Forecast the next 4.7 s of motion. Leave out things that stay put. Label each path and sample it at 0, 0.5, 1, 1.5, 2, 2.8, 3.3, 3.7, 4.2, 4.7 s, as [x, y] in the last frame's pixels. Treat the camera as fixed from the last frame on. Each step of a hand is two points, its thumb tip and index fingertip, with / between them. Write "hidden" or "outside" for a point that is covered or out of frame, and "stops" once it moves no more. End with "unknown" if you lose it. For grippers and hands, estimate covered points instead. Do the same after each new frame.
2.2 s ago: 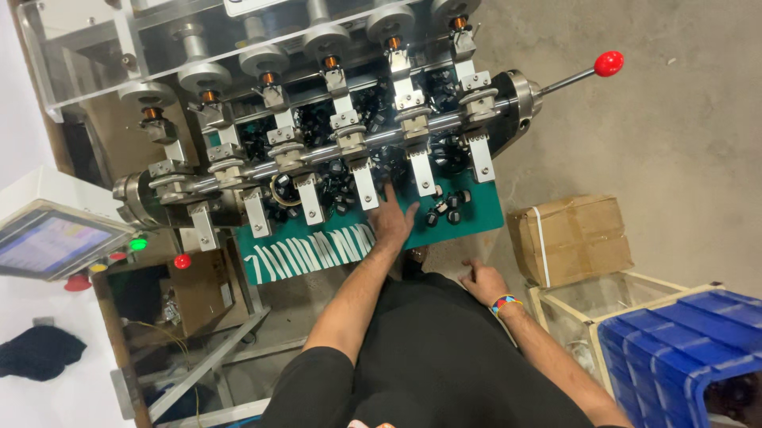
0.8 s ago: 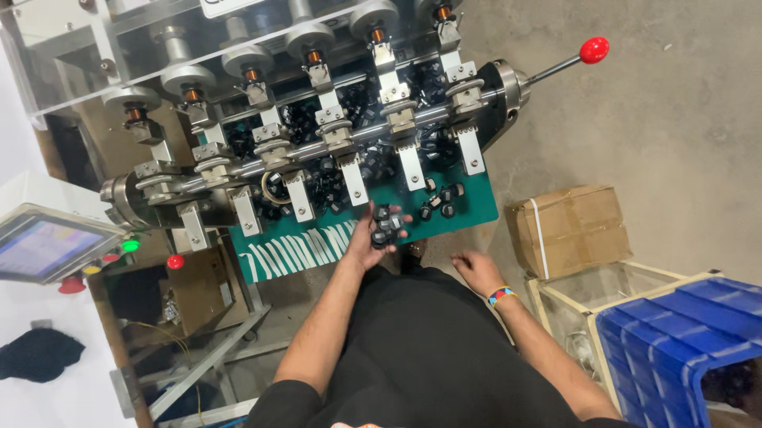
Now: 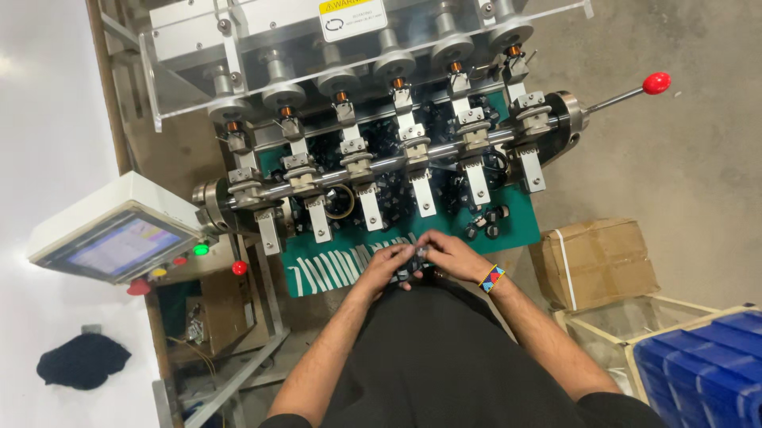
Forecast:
handful of black plastic bobbins: [408, 266] [399, 271] [430, 258] [469, 245] [437, 268] [404, 265] [386, 281] [390, 280] [361, 278] [353, 273]
black plastic bobbin: hidden [434, 244] [535, 201] stops
left hand: [409, 248]/[420, 252] [412, 255]/[418, 258] [433, 254]/[434, 243] [468, 254]/[463, 239] [439, 259]/[433, 246] [409, 254]/[402, 241] [393, 262]/[392, 252] [404, 269]/[404, 262] [368, 260]/[372, 253] [356, 265]/[359, 254]
right hand: [423, 253]/[421, 247] [441, 258]/[439, 246] [531, 210]/[523, 208] [496, 235]/[483, 233] [474, 218]/[466, 216] [436, 235]/[427, 235] [436, 220]/[422, 224] [406, 270]/[394, 249] [393, 244]/[389, 243] [372, 272]/[368, 258]

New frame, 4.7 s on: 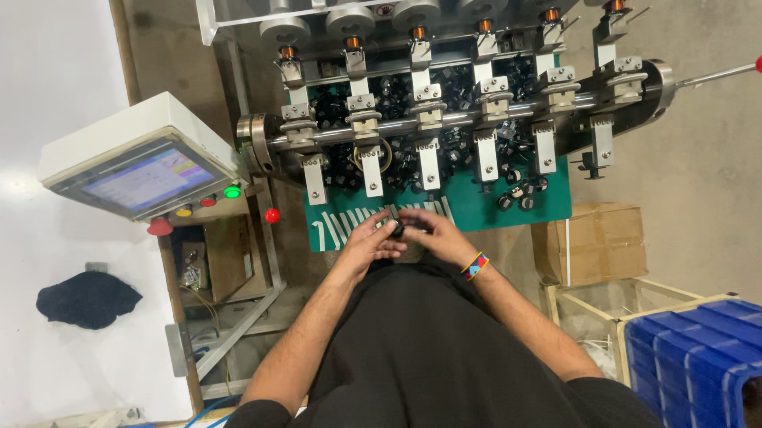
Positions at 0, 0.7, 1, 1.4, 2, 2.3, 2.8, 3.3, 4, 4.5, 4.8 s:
bunch of taped black coils: [522, 193] [522, 193] [522, 193] [522, 193] [522, 193] [522, 193] [522, 193] [522, 193] [514, 189] [513, 179] [519, 191]
black plastic bobbin: hidden hidden hidden hidden [328, 230] [322, 219] [322, 210] stops
left hand: [390, 223]/[388, 212] [363, 228]/[363, 223] [366, 189]/[354, 175] [367, 203]/[357, 198] [341, 238]/[335, 218] [331, 226]/[322, 205] [314, 208]/[322, 207] [316, 224]/[327, 225] [355, 272]/[351, 285] [371, 300]/[366, 322] [376, 300]/[374, 321]
right hand: [407, 232]/[402, 217] [382, 203]/[381, 204] [386, 226]/[382, 219] [387, 218]/[389, 207] [349, 230]/[344, 227] [340, 214]/[339, 215] [322, 210]/[322, 204] [391, 229]/[398, 207] [488, 206]/[502, 177] [493, 194]/[493, 176] [507, 204]/[502, 184]

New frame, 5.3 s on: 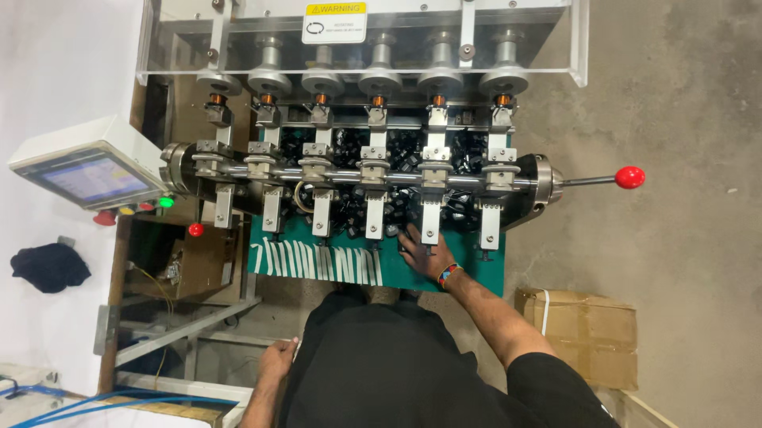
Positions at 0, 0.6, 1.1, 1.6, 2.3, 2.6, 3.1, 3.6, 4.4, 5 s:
black cloth: [50, 267] [50, 267] [50, 267] [50, 267] [50, 267] [50, 267] [151, 270] [278, 281] [422, 271] [404, 261]
bunch of taped black coils: [413, 245] [414, 249] [408, 273] [215, 388] outside stops
left hand: [302, 329]/[295, 341] [302, 341]/[297, 353] [283, 339]/[284, 351] [272, 353]/[277, 354] [209, 353]/[219, 349] [44, 265]/outside [140, 268]/[133, 259] [270, 295]/[252, 269] [374, 324]/[381, 304] [295, 309]/[289, 304]
right hand: [402, 254]/[399, 232] [412, 262]/[404, 243] [386, 257]/[386, 255] [223, 398]/[210, 389] outside/[85, 424] [278, 319]/[269, 300] [260, 295]/[263, 280] [275, 293]/[273, 293] [422, 277]/[436, 261] [399, 272]/[403, 254]

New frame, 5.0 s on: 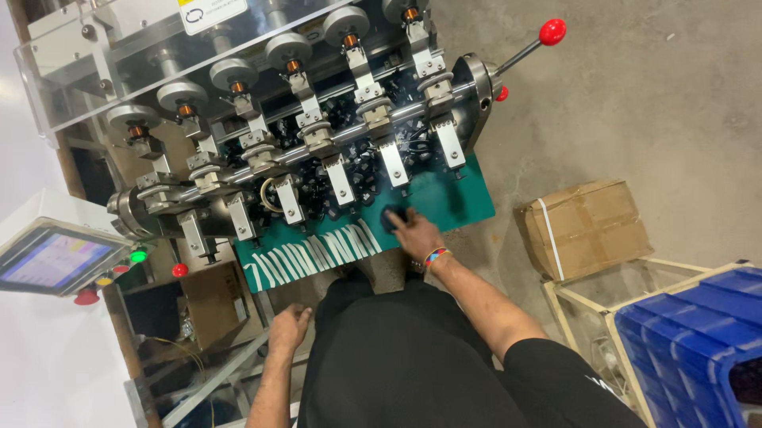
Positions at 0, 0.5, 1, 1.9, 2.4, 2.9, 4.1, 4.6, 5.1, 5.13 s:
black cloth: [394, 219] [396, 204] [391, 218] [428, 223] [351, 259] [339, 280] outside stops
roll of masking tape: [275, 195] [275, 195] [275, 195] [275, 195] [275, 195] [275, 195] [279, 200] [379, 271] [432, 264] [432, 261]
left hand: [311, 307]/[304, 306] [310, 350]/[306, 355] [313, 332]/[315, 342] [322, 287]/[324, 274] [342, 259]/[330, 232] [314, 280]/[307, 257] [278, 285]/[277, 276] [375, 276]/[365, 266] [417, 216]/[408, 210] [417, 214]/[408, 209]
right hand: [393, 230]/[389, 212] [394, 214]/[383, 193] [394, 232]/[382, 210] [429, 195]/[431, 187] [328, 247]/[323, 248] [339, 275]/[318, 264] [285, 223]/[285, 212] [382, 287]/[386, 278] [428, 246]/[421, 265] [427, 244]/[420, 262]

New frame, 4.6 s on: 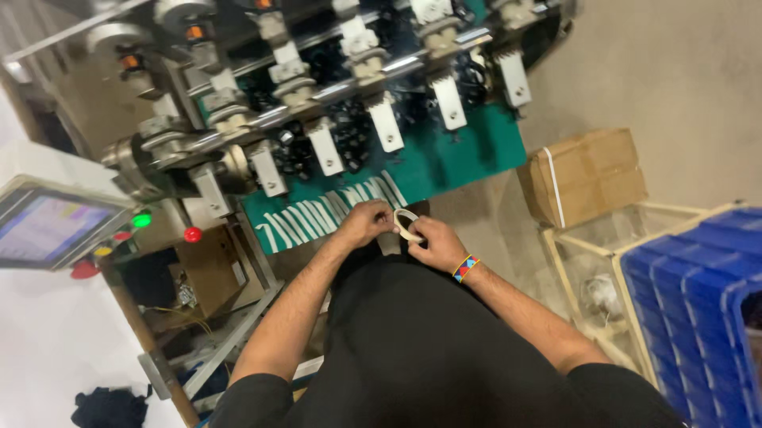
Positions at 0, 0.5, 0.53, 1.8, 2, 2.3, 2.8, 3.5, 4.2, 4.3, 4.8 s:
roll of masking tape: [407, 225] [462, 215] [463, 212] [449, 207] [441, 211] [442, 227] [441, 218] [435, 213] [429, 220] [429, 215] [420, 235]
left hand: [402, 230]/[391, 220] [444, 165]/[435, 159] [443, 163]/[435, 158] [432, 164]/[429, 157] [434, 179]/[422, 150] [433, 217]/[421, 209] [425, 174]/[415, 155] [421, 170]/[411, 158] [411, 177]/[408, 178] [412, 167]/[412, 165] [417, 233]/[406, 225]
right hand: [411, 241]/[414, 232] [457, 197]/[447, 216] [457, 194]/[447, 214] [442, 193]/[436, 211] [429, 199]/[429, 215] [427, 223]/[429, 220] [425, 206]/[427, 226] [424, 195]/[418, 213] [424, 206]/[413, 221] [421, 200]/[413, 217] [402, 234]/[405, 229]

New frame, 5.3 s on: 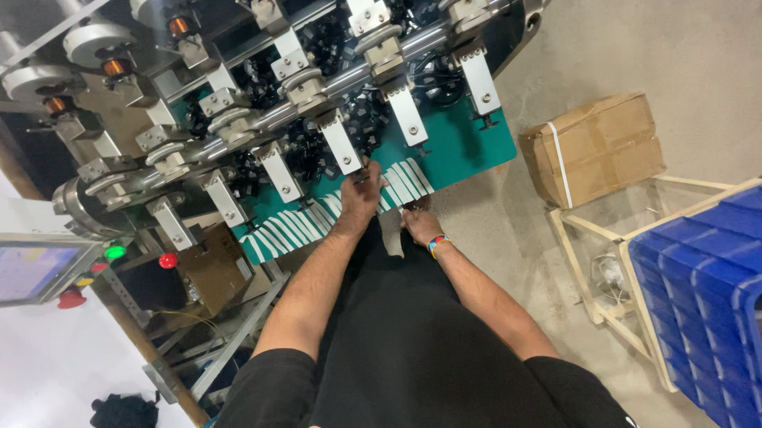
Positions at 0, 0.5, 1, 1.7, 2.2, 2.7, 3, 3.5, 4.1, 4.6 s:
roll of masking tape: [407, 215] [401, 233] [400, 224] [355, 182] [276, 131] stops
left hand: [386, 171]/[382, 164] [392, 202]/[380, 197] [379, 175]/[360, 156] [329, 306]/[342, 315] [338, 309]/[343, 299] [319, 274]/[332, 270] [296, 285]/[313, 292] [319, 323]/[319, 329] [281, 266]/[290, 277] [292, 254]/[301, 259]
right hand: [390, 203]/[393, 223] [384, 229]/[387, 238] [387, 213]/[390, 234] [362, 207]/[341, 189] [359, 220]/[342, 206] [446, 263]/[441, 252] [443, 263]/[441, 249] [448, 257]/[454, 248] [392, 210]/[396, 214] [421, 205]/[431, 211]

